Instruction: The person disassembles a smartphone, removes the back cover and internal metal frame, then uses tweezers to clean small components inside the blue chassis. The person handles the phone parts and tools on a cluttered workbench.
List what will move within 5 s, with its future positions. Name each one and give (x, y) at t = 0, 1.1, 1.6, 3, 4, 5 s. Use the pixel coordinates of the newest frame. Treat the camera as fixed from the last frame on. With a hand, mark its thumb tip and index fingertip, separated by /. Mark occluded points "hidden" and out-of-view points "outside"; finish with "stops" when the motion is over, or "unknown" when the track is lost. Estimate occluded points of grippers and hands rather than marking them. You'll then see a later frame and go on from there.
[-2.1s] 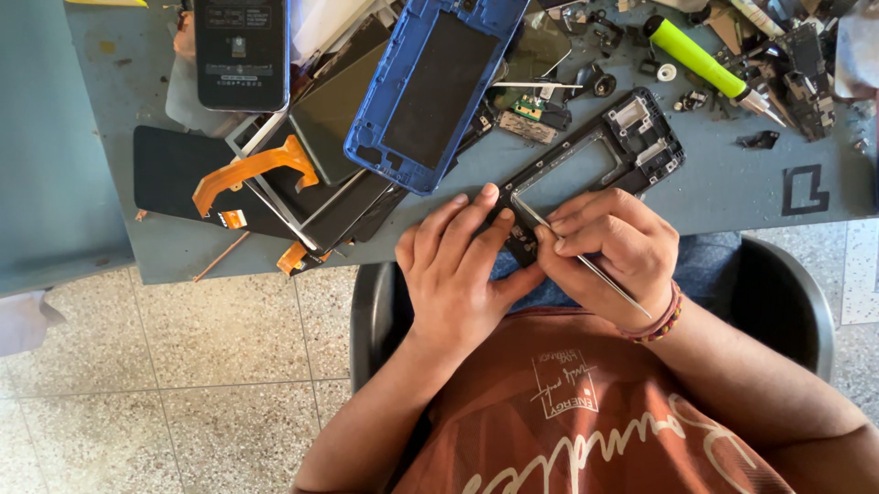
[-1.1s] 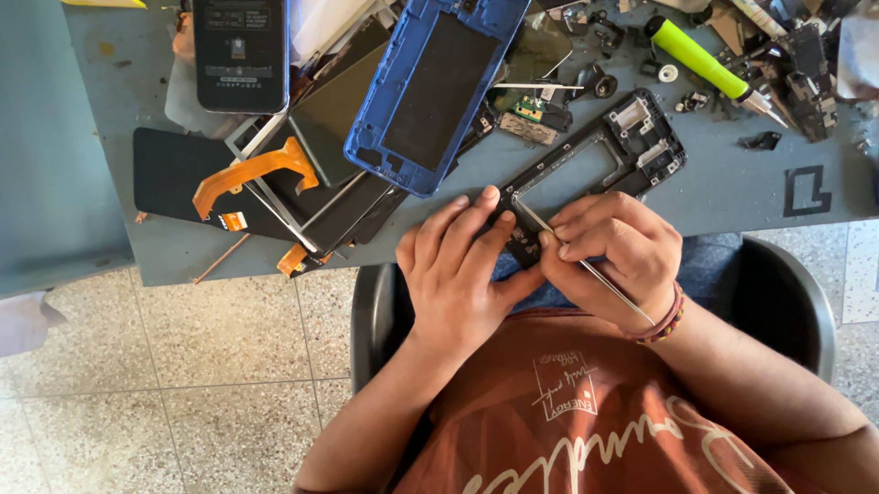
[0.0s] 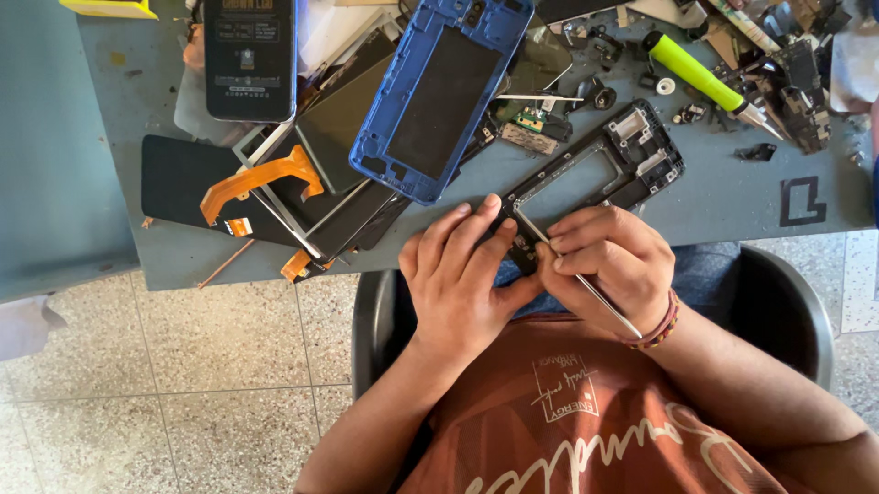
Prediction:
metal tweezers: (577, 273) (781, 265) (745, 244) (711, 215) (703, 246) (777, 227)
right hand: (541, 246)/(565, 260) (736, 233)/(776, 246) (688, 229)/(722, 226) (653, 213)/(675, 209) (646, 227)/(678, 232) (738, 199)/(756, 216)

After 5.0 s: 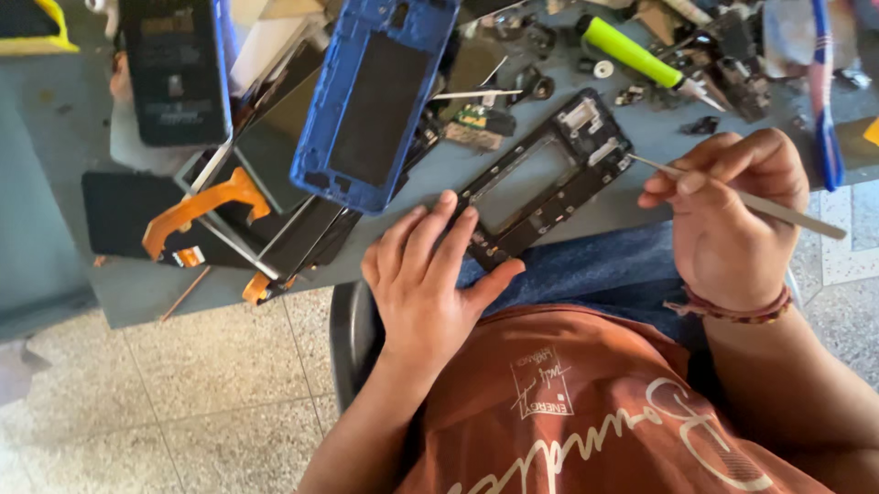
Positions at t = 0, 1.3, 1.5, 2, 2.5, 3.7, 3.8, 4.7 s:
metal tweezers: (736, 195) (775, 258) (781, 248) (699, 268) (676, 287) (649, 278) (645, 278) (676, 275)
left hand: (519, 259)/(468, 213) (523, 262)/(504, 218) (521, 262)/(500, 214) (523, 255)/(505, 209) (527, 252)/(505, 207) (535, 254)/(526, 216) (532, 254)/(526, 216) (531, 247)/(524, 209)
right hand: (696, 170)/(715, 186) (857, 204)/(791, 262) (751, 257)/(744, 253) (629, 268)/(651, 263) (606, 281)/(635, 280) (583, 241)/(620, 259) (585, 239)/(619, 258) (613, 275)/(636, 269)

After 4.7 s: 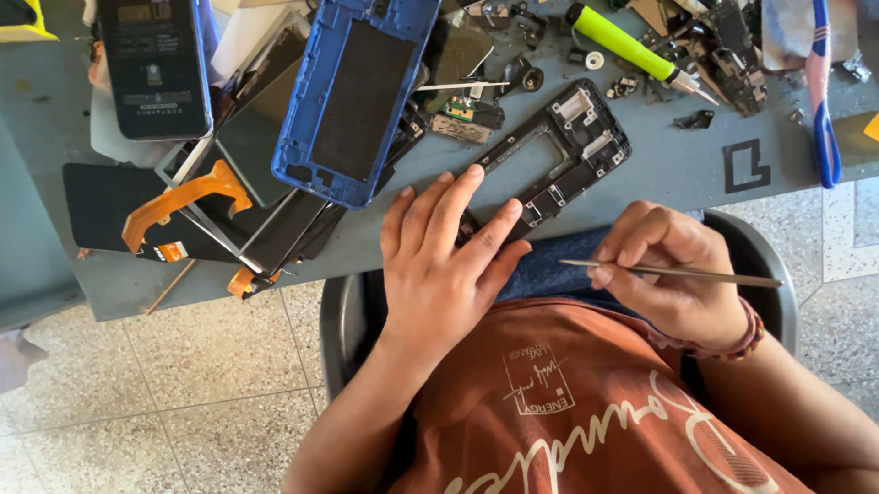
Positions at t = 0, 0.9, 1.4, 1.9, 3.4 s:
metal tweezers: (670, 272) (558, 237) (605, 211) (870, 157) (755, 36)
blue and pink toothbrush: (819, 74) (819, 74) (819, 74) (819, 74) outside
left hand: (524, 242)/(516, 203) (517, 241)/(487, 219) (525, 241)/(485, 222) (523, 243)/(485, 198) (565, 234)/(557, 183)
right hand: (606, 271)/(630, 265) (521, 235)/(517, 216) (543, 217)/(550, 190) (797, 131)/(825, 112) (847, 134)/outside

